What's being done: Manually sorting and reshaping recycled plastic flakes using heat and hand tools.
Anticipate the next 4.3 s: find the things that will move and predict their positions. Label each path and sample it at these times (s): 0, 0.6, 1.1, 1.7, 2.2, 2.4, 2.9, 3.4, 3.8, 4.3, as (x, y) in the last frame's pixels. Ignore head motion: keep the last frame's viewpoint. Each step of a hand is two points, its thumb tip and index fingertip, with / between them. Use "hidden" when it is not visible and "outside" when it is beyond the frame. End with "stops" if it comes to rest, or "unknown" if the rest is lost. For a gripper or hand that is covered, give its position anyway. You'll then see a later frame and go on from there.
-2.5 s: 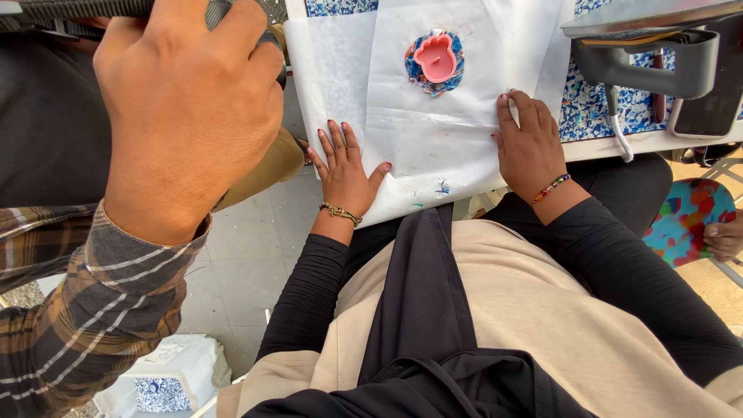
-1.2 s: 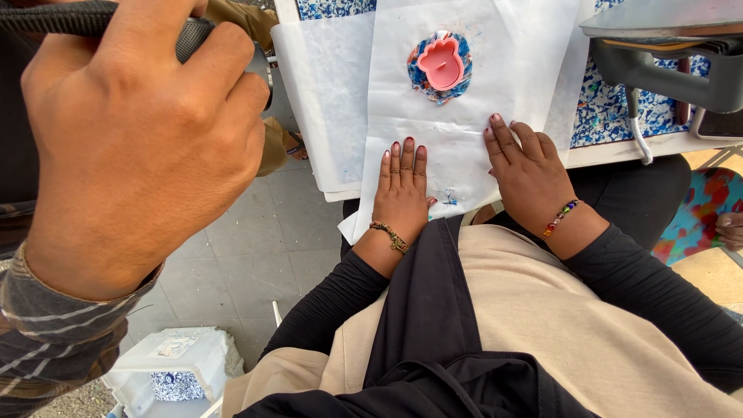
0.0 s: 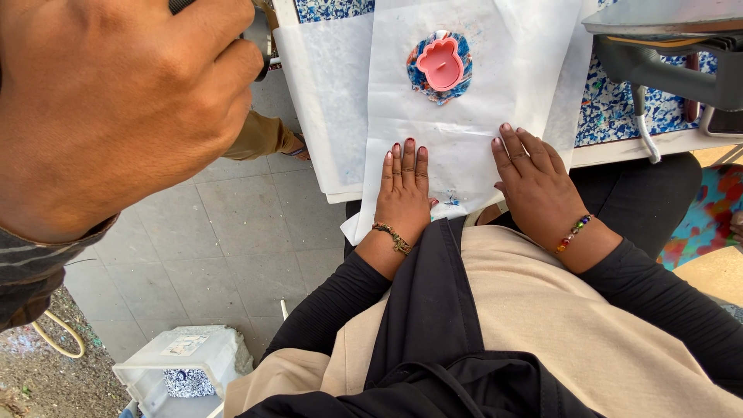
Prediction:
left hand: (437, 197)/(419, 147) (437, 197)/(420, 148) (437, 198)/(420, 148) (436, 199)/(419, 149) (436, 200)/(418, 150) (437, 201)/(419, 150) (437, 202)/(420, 149) (402, 24)/(391, 11) (490, 56)/(487, 41) (489, 34)/(472, 31)
right hand: (498, 185)/(496, 141) (509, 198)/(505, 167) (510, 198)/(505, 168) (509, 200)/(503, 170) (509, 201)/(503, 171) (508, 201)/(502, 171) (509, 197)/(503, 173) (396, 36)/outside (368, 48)/outside (368, 47)/outside

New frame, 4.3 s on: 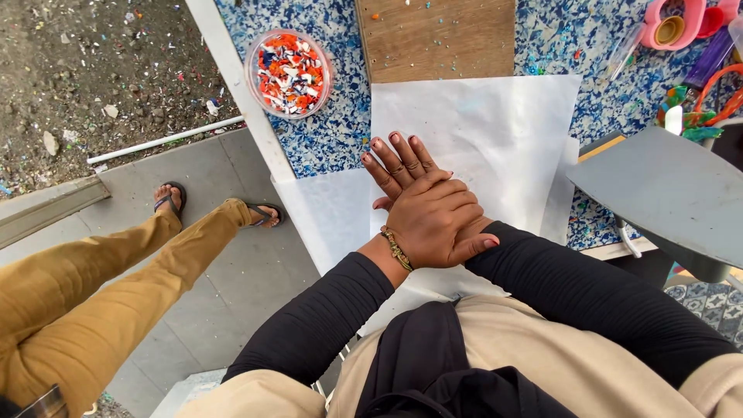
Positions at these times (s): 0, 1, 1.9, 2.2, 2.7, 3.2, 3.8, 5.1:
white parchment sheet with blue stain: (482, 180) (482, 180) (472, 203) (472, 199) (472, 211) (490, 234) (506, 239) (496, 266)
pink bear-shaped cutter: (438, 170) (438, 170) (438, 170) (437, 163) (436, 178) (447, 196) (454, 191) (457, 253)
multicolored melted plastic disc: (440, 190) (440, 190) (440, 190) (441, 186) (441, 198) (454, 223) (468, 205) (457, 262)
left hand: (497, 240)/(477, 212) (431, 289)/(403, 265) (409, 298)/(365, 260) (404, 314)/(386, 278) (411, 314)/(396, 280) (444, 273)/(446, 260) (469, 237)/(462, 207) (399, 261)/(398, 249)
right hand: (373, 200)/(368, 154) (428, 190)/(403, 173) (570, 337)/(562, 321) (545, 318)/(546, 294) (540, 270)/(541, 253) (535, 291)/(531, 277) (540, 279)/(540, 272) (550, 294)/(548, 276)

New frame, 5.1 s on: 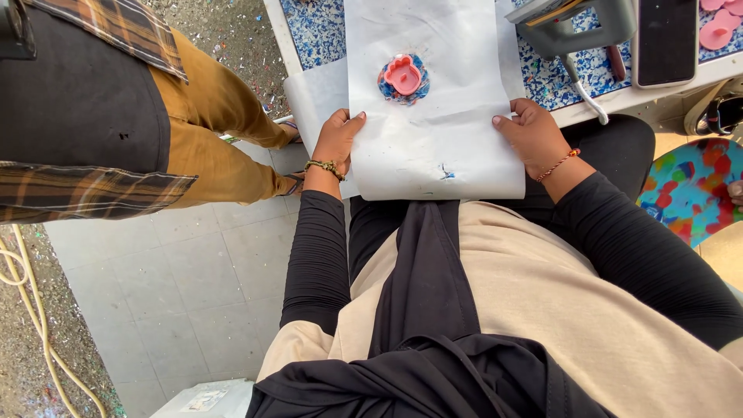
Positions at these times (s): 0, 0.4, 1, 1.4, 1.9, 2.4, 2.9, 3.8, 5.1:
white parchment sheet with blue stain: (432, 72) (426, 74) (415, 109) stops
pink bear-shaped cutter: (403, 75) (401, 76) (392, 103) stops
multicolored melted plastic disc: (403, 81) (402, 82) (394, 106) stops
small metal spatula with brown handle: (613, 51) (613, 51) (613, 51) (613, 51) (637, 52) (662, 53) (477, 168) (454, 150) (435, 154)
left hand: (363, 114)/(365, 115) (372, 140)/(359, 136) (365, 303)/(376, 258) (351, 252)/(349, 246) (346, 242)/(349, 241) (356, 235)/(354, 232) (441, 208)/(434, 170) (452, 213)/(447, 172) (454, 213)/(447, 174)
right hand: (494, 118)/(494, 112) (493, 154)/(506, 134) (578, 274)/(533, 235) (543, 213)/(538, 180) (575, 62)/(592, 50) (665, 80)/(661, 75) (514, 194)/(505, 171) (474, 169)/(470, 142) (461, 175)/(442, 150)

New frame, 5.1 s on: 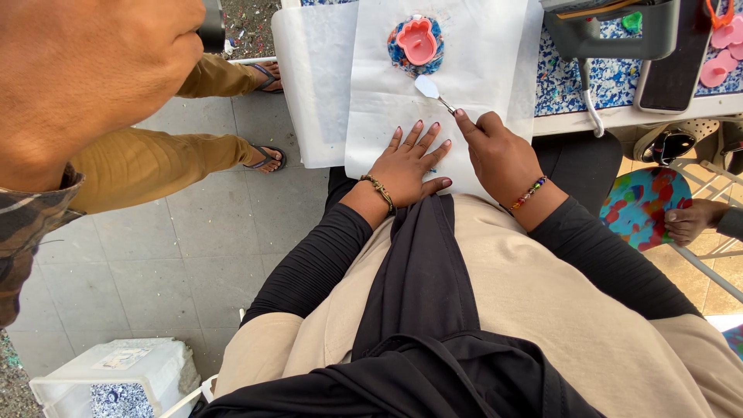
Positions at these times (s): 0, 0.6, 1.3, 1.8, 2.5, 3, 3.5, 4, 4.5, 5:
small metal spatula with brown handle: (453, 111) (435, 108) (416, 95) (490, 91) (486, 68) (491, 78) (482, 74) (485, 88) (477, 100) (480, 82)
left hand: (451, 183)/(448, 141) (451, 184)/(448, 142) (452, 185)/(442, 143) (451, 188)/(450, 145) (447, 189)/(448, 150) (447, 189)/(448, 151) (446, 188)/(447, 150) (464, 171)/(468, 127) (451, 179)/(474, 130) (451, 180)/(475, 130)
right hand: (470, 142)/(457, 111) (458, 144)/(442, 109) (425, 122)/(422, 81) (498, 126)/(492, 94) (502, 94)/(485, 68) (511, 98)/(492, 77) (496, 95)/(484, 71) (491, 108)/(485, 81) (487, 119)/(479, 97) (489, 100)/(481, 79)

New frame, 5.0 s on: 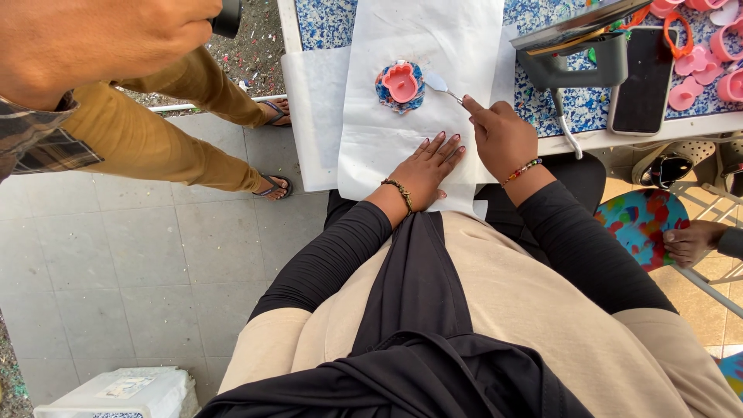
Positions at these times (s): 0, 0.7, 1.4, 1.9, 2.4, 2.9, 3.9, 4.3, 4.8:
small metal spatula with brown handle: (461, 102) (460, 90) (460, 90) (470, 139) (453, 131) (446, 136) (481, 135) (430, 138) (408, 122)
left hand: (443, 195)/(463, 148) (440, 195)/(463, 148) (440, 198)/(463, 149) (430, 183)/(441, 164) (415, 192)/(423, 170) (414, 193)/(424, 170) (444, 184)/(449, 159) (407, 177)/(409, 139) (408, 181)/(410, 140)
right hand: (473, 119)/(464, 101) (473, 106)/(464, 89) (473, 107)/(465, 92) (481, 160)/(475, 137) (460, 156)/(458, 129) (454, 161)/(451, 133) (491, 162)/(488, 134) (443, 164)/(434, 136) (434, 157)/(414, 119)

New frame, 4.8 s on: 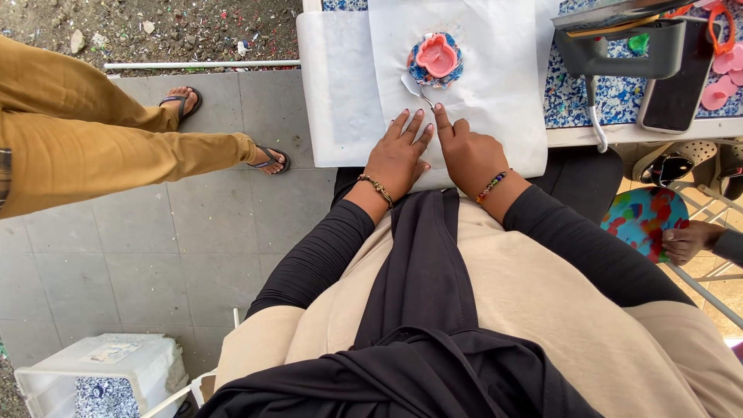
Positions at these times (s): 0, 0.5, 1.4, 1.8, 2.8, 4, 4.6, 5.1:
small metal spatula with brown handle: (433, 107) (423, 95) (457, 107) (455, 133) (438, 116) (512, 136) (484, 113) (491, 116)
left hand: (425, 170)/(432, 126) (427, 170)/(429, 130) (425, 168)/(431, 128) (430, 138)/(401, 82) (429, 138)/(397, 83) (454, 133)/(398, 65) (441, 162)/(462, 139) (441, 163)/(462, 139)
right hand: (456, 146)/(440, 105) (441, 139)/(432, 93) (470, 140)/(470, 103) (465, 166)/(464, 132) (454, 154)/(447, 113) (522, 162)/(517, 135) (494, 139)/(489, 112) (501, 139)/(497, 113)

